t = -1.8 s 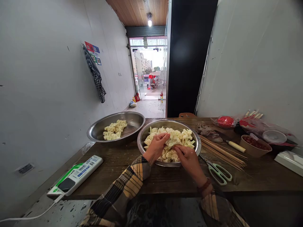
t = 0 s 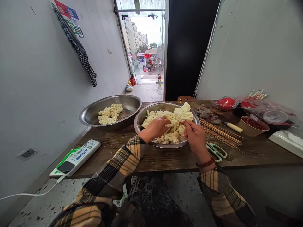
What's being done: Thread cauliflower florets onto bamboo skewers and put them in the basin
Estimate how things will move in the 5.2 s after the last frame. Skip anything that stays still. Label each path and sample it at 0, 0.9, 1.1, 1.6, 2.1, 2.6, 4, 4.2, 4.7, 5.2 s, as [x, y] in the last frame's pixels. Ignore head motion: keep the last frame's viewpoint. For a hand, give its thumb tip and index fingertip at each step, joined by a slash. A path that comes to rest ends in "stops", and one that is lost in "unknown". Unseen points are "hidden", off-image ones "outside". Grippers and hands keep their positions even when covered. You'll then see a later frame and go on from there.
bamboo skewer loaded with cauliflower: [184, 113] [169, 120] [166, 123] [166, 123] [166, 124] [168, 123] [167, 123] [177, 116] [200, 107] [199, 105]
small cauliflower floret: hidden [156, 120] [154, 119] [155, 118] [156, 120] [161, 119] [161, 119] [176, 110] [198, 100] [198, 99]
left hand: [168, 128]/[173, 127] [157, 117]/[157, 116] [155, 116]/[153, 117] [154, 117]/[152, 117] [156, 119]/[154, 121] [161, 122]/[161, 123] [158, 118]/[161, 120] [155, 114]/[161, 117] [163, 119]/[164, 121] [166, 123]/[165, 125]
right hand: [185, 123]/[180, 124] [177, 130]/[172, 132] [172, 133]/[169, 136] [172, 132]/[169, 136] [172, 132]/[170, 134] [173, 132]/[169, 135] [173, 132]/[170, 135] [182, 125]/[178, 127] [202, 116]/[196, 117] [200, 114]/[195, 116]

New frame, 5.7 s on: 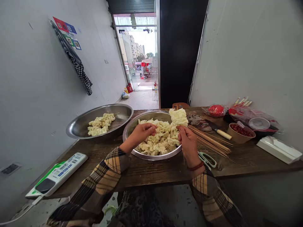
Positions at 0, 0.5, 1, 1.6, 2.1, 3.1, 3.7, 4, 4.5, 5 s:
bamboo skewer loaded with cauliflower: [178, 117] [176, 118] [180, 118] [176, 121] [173, 124] [173, 121] stops
small cauliflower floret: [178, 112] [175, 113] [180, 112] [176, 115] [171, 119] [172, 116] stops
left hand: [157, 128]/[157, 130] [139, 131]/[140, 131] [142, 135]/[144, 136] [141, 137]/[144, 139] [145, 141]/[145, 143] [134, 130]/[135, 131] [137, 132]/[136, 133] [136, 130]/[136, 131] [139, 136]/[142, 136] [139, 129]/[140, 130]
right hand: [180, 127]/[176, 128] [179, 129]/[175, 131] [181, 127]/[177, 132] [176, 131]/[175, 134] [174, 133]/[174, 137] [176, 131]/[173, 135] stops

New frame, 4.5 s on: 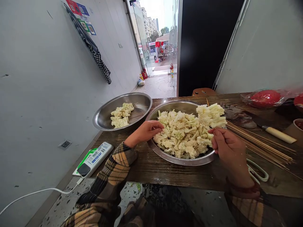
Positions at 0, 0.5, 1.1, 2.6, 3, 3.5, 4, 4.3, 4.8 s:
bamboo skewer loaded with cauliflower: [211, 117] [211, 117] [211, 116] [210, 116] [209, 117] [189, 129] [188, 127] [187, 128] [185, 129]
pale cauliflower floret: hidden hidden hidden [168, 126] [171, 115] [176, 109] [178, 110] [177, 111] [178, 114]
left hand: [161, 131]/[165, 131] [162, 123]/[162, 123] [161, 122]/[160, 122] [165, 131]/[168, 131] [170, 119]/[169, 116] [173, 110]/[170, 112] [175, 115]/[173, 114] [175, 116]/[173, 116] [174, 120]/[175, 120]
right hand: [215, 132]/[207, 132] [215, 132]/[208, 132] [214, 132]/[207, 133] [215, 131]/[207, 132] [214, 131]/[206, 132] [197, 144]/[191, 147] [197, 142]/[191, 142] stops

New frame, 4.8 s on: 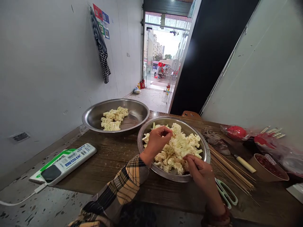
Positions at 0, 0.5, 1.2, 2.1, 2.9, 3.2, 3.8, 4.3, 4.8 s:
bamboo skewer loaded with cauliflower: [180, 144] [185, 144] [185, 145] [193, 143] [195, 145] [191, 145] [192, 144] [192, 144] [194, 145]
pale cauliflower floret: [176, 129] [182, 132] [181, 133] [191, 130] [195, 132] [188, 131] [190, 129] [189, 129] [192, 132]
left hand: [172, 134]/[173, 134] [177, 137]/[178, 137] [181, 138]/[180, 141] [193, 139]/[191, 137] [196, 141]/[193, 140] [191, 138]/[188, 137] [194, 140]/[190, 139] [189, 132]/[187, 134] [193, 137]/[190, 139]
right hand: [188, 159]/[182, 158] [189, 158]/[185, 161] [189, 159]/[183, 162] [193, 158]/[186, 159] [194, 161]/[187, 162] stops

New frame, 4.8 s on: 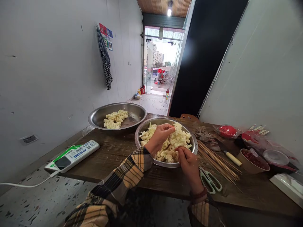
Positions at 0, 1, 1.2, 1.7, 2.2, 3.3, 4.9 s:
bamboo skewer loaded with cauliflower: [179, 137] [176, 136] [179, 135] [170, 137] [169, 139] [122, 123] [114, 124]
pale cauliflower floret: [178, 127] [175, 127] [179, 125] [167, 129] [165, 130] [114, 122] hidden
left hand: [177, 129]/[175, 131] [174, 128]/[175, 131] [168, 124]/[172, 126] [162, 129]/[164, 130] [159, 131]/[161, 132] [135, 154]/[136, 155] [136, 149]/[138, 149]
right hand: [179, 150]/[175, 151] [178, 149]/[174, 151] [182, 148]/[178, 151] [176, 150]/[173, 151] [174, 150]/[171, 150] [127, 123]/[126, 126] [168, 123]/[166, 121]

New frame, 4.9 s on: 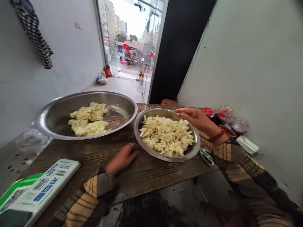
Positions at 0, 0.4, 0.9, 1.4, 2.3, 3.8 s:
bare bamboo skewer: hidden hidden hidden [195, 133] [208, 125] [177, 139]
white cauliflower piece: hidden hidden hidden hidden [171, 118] [171, 132]
left hand: [140, 152]/[140, 151] [134, 139]/[132, 137] [161, 122]/[157, 120] [169, 119]/[168, 120] [174, 122]/[169, 124] [174, 133]/[170, 132]
right hand: [180, 115]/[174, 113] [212, 133]/[208, 133] [195, 137]/[195, 137] [194, 136]/[195, 137] [214, 128]/[208, 126] [182, 144]/[176, 143]

